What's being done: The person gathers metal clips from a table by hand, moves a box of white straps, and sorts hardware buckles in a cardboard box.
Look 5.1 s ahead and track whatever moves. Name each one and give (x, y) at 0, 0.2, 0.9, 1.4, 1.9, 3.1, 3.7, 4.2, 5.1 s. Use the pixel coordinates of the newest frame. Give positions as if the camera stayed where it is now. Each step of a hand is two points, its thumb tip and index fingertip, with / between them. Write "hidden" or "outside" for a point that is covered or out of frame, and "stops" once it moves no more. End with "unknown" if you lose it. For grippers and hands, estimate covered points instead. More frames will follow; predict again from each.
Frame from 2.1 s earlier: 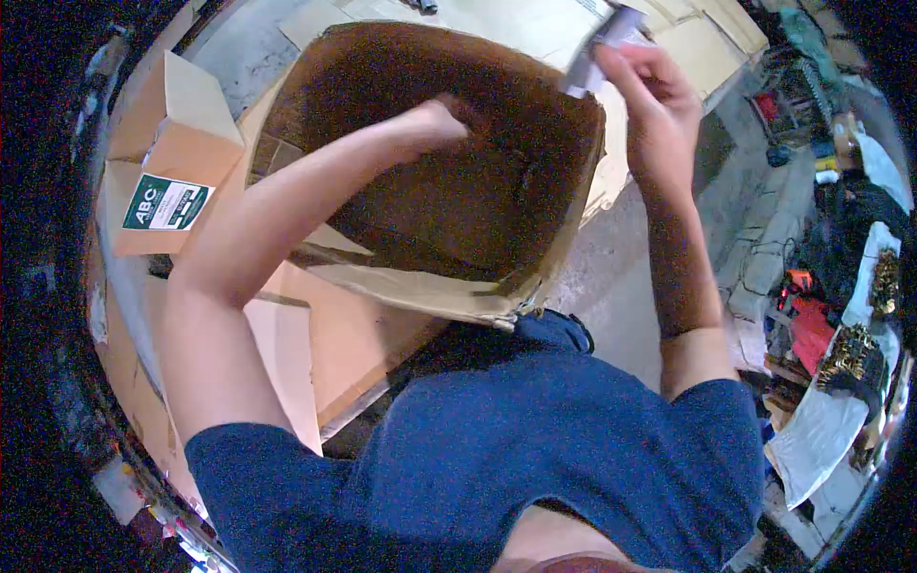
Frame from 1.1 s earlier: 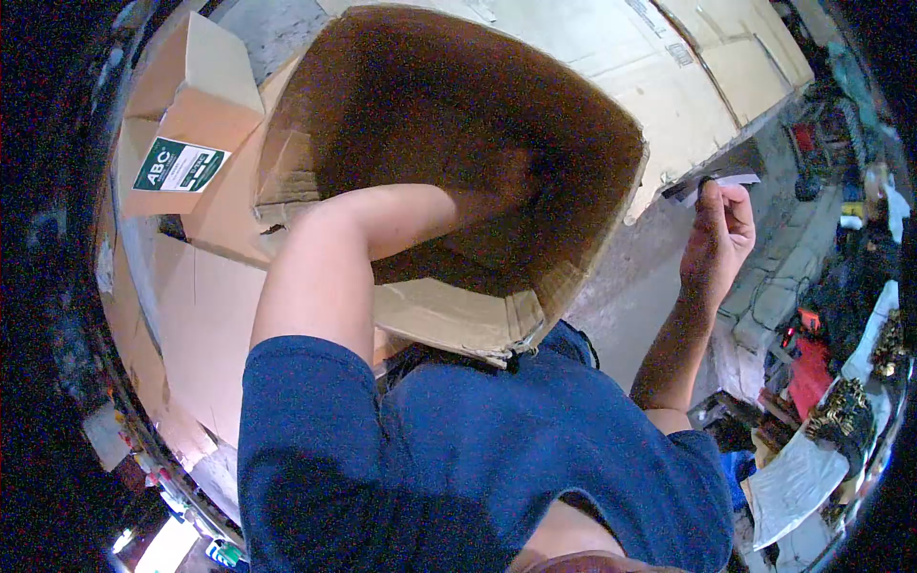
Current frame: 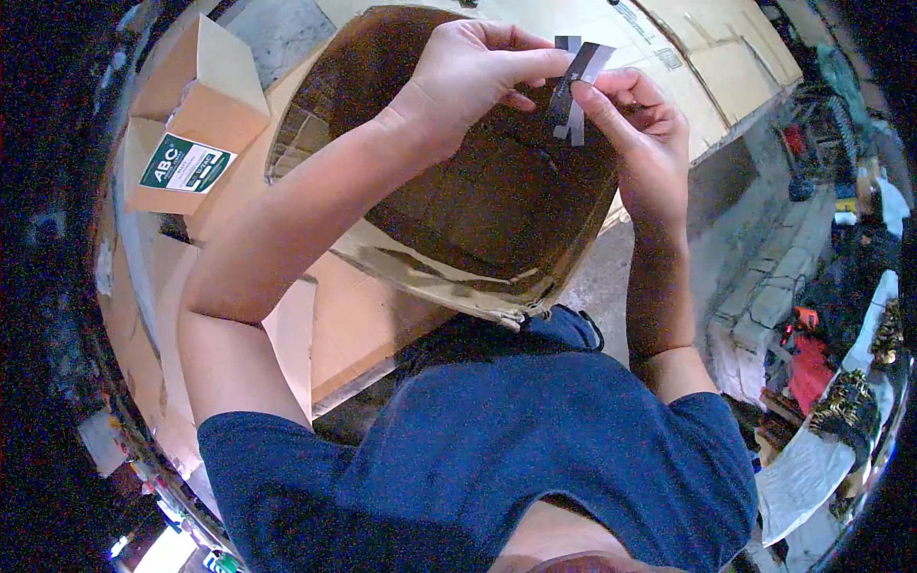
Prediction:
bunch of short gray and black strips: (575, 86) (575, 89) (606, 101) (612, 101) (608, 98) (592, 99) (474, 94) (394, 166) (242, 401)
left hand: (562, 58)/(559, 61) (560, 47)/(559, 60) (517, 159)/(522, 164) (527, 255)/(550, 231) (469, 171)/(476, 158) (388, 111)/(400, 110) (452, 72)/(488, 73) (396, 127)/(416, 119) (231, 400)/(232, 389)
right hand: (583, 91)/(584, 89) (586, 95)/(587, 90) (611, 101)/(612, 85) (613, 97)/(614, 85) (608, 95)/(609, 82) (598, 96)/(600, 79) (490, 101)/(492, 35) (414, 195)/(307, 110) (512, 124)/(499, 79)

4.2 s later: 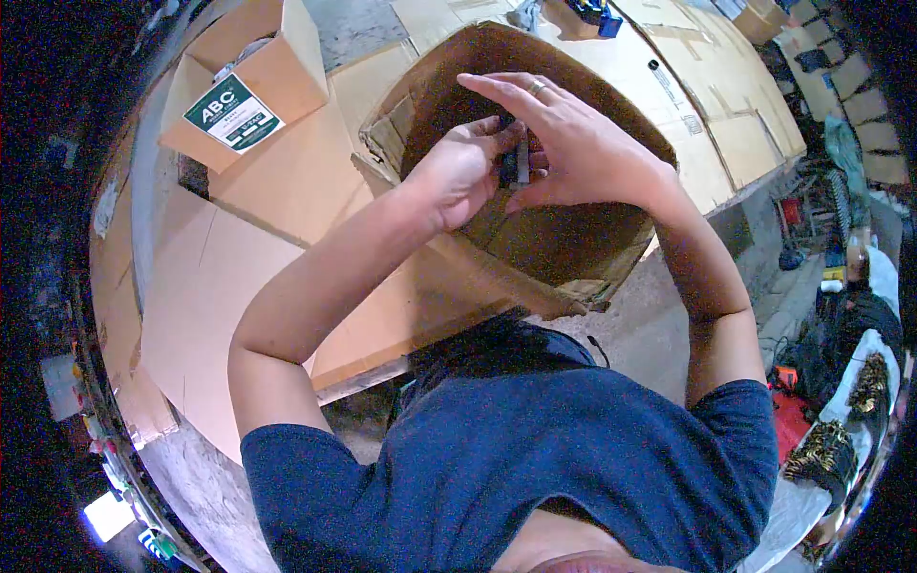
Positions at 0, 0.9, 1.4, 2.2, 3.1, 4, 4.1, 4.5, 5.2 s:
bunch of short gray and black strips: (513, 152) (230, 375) (247, 478) (249, 481) (212, 441) (200, 296) (201, 295) (210, 295) (246, 251)
worn open brown cardboard box: (516, 179) (516, 179) (516, 179) (516, 179) (516, 179) (516, 179) (516, 179) (516, 179) (537, 174)
flat cardboard sheet: (208, 308) (208, 308) (208, 308) (224, 332) (129, 255) outside outside outside outside
left hand: (515, 123)/(531, 122) (220, 371)/(222, 361) (217, 442)/(217, 440) (237, 445)/(232, 436) (220, 444)/(218, 432) (191, 297)/(192, 282) (193, 296)/(195, 283) (203, 294)/(209, 284) (237, 246)/(244, 239)
right hand: (523, 181)/(478, 75) (606, 146)/(605, 110) (526, 173)/(509, 139) (312, 309)/(311, 313) (123, 237)/(125, 226) outside outside outside (659, 176)/(661, 177)

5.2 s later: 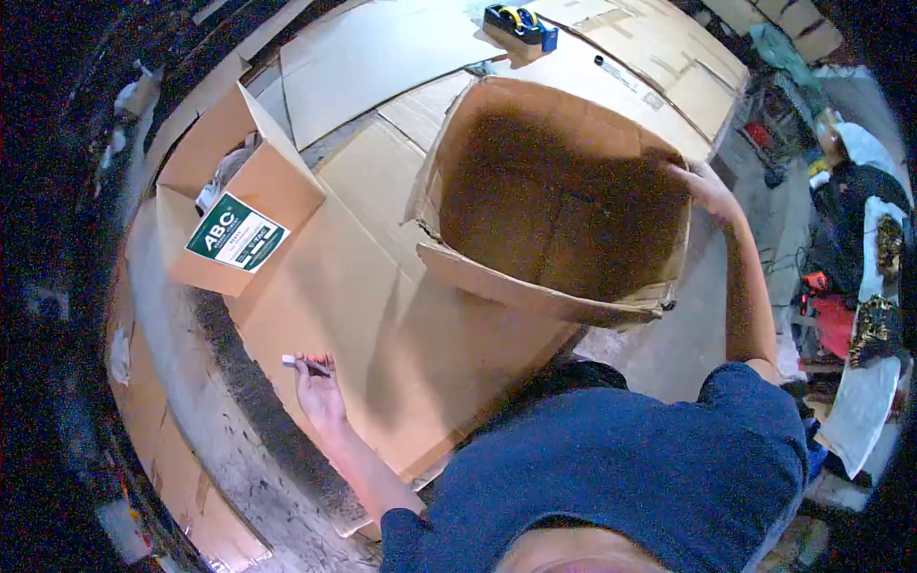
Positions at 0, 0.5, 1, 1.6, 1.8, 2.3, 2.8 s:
bunch of short gray and black strips: (307, 365) (319, 376) (347, 376) (347, 379) (345, 381) (343, 381) (329, 393)
worn open brown cardboard box: (556, 203) (556, 201) (546, 204) (396, 29) (365, 23) (336, 45) (336, 45)
ABC-labeled box of white straps: (236, 193) (236, 193) (236, 193) (236, 193) (236, 193) (235, 195) (268, 219)
left hand: (296, 364)/(300, 354) (312, 372)/(315, 362) (338, 371)/(342, 363) (340, 378)/(344, 369) (339, 379)/(342, 368) (336, 380)/(340, 373) (323, 394)/(326, 387)
right hand: (661, 166)/(659, 165) (673, 175)/(674, 170) (667, 176)/(661, 176) (482, 11)/(477, 25) (423, 8)/(416, 22) (258, 135)/(275, 138) (336, 191)/(345, 200)

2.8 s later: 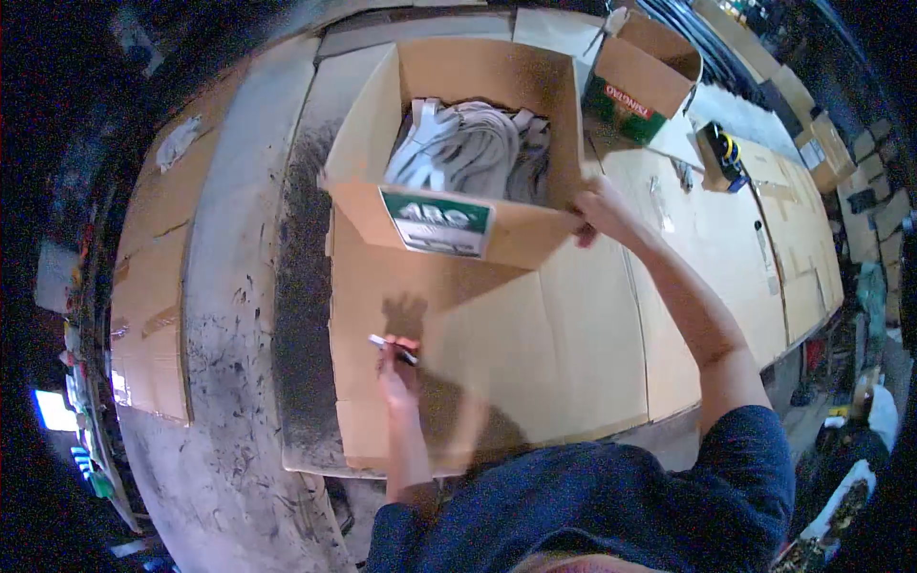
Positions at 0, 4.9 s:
bunch of short gray and black strips: (394, 348) (339, 318)
flat cardboard sheet: (566, 46) outside
ABC-labeled box of white straps: (456, 155) (426, 199)
left hand: (387, 345)/(395, 340) (326, 313)/(325, 306)
right hand: (573, 199)/(571, 211) (667, 28)/(657, 24)

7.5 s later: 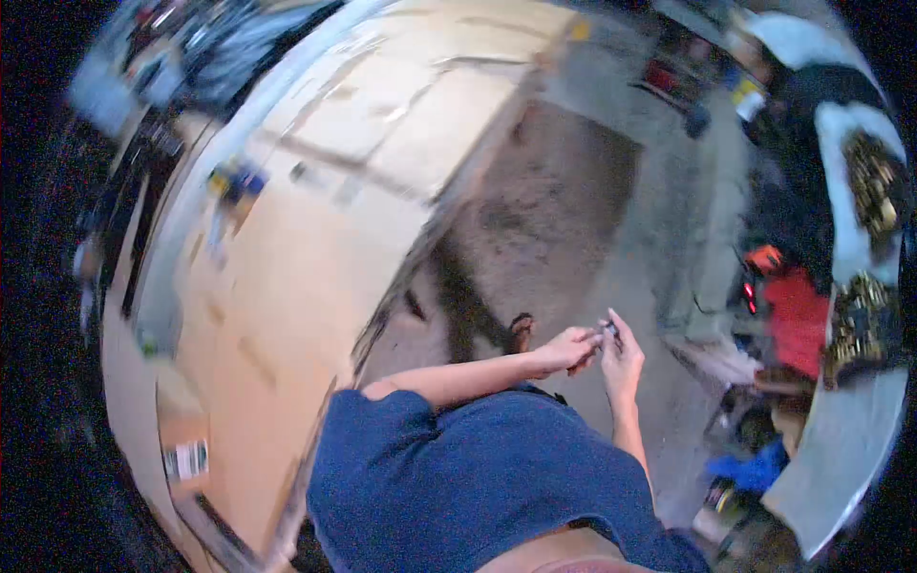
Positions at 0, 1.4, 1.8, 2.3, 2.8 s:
bunch of short gray and black strips: (606, 332) (689, 53) (660, 11) outside outside
left hand: (601, 335)/(599, 351) (675, 44)/(686, 57) (649, 5)/(659, 15) outside outside
right hand: (612, 331)/(616, 313) (690, 47)/(689, 41) (662, 7)/(662, 4) outside outside

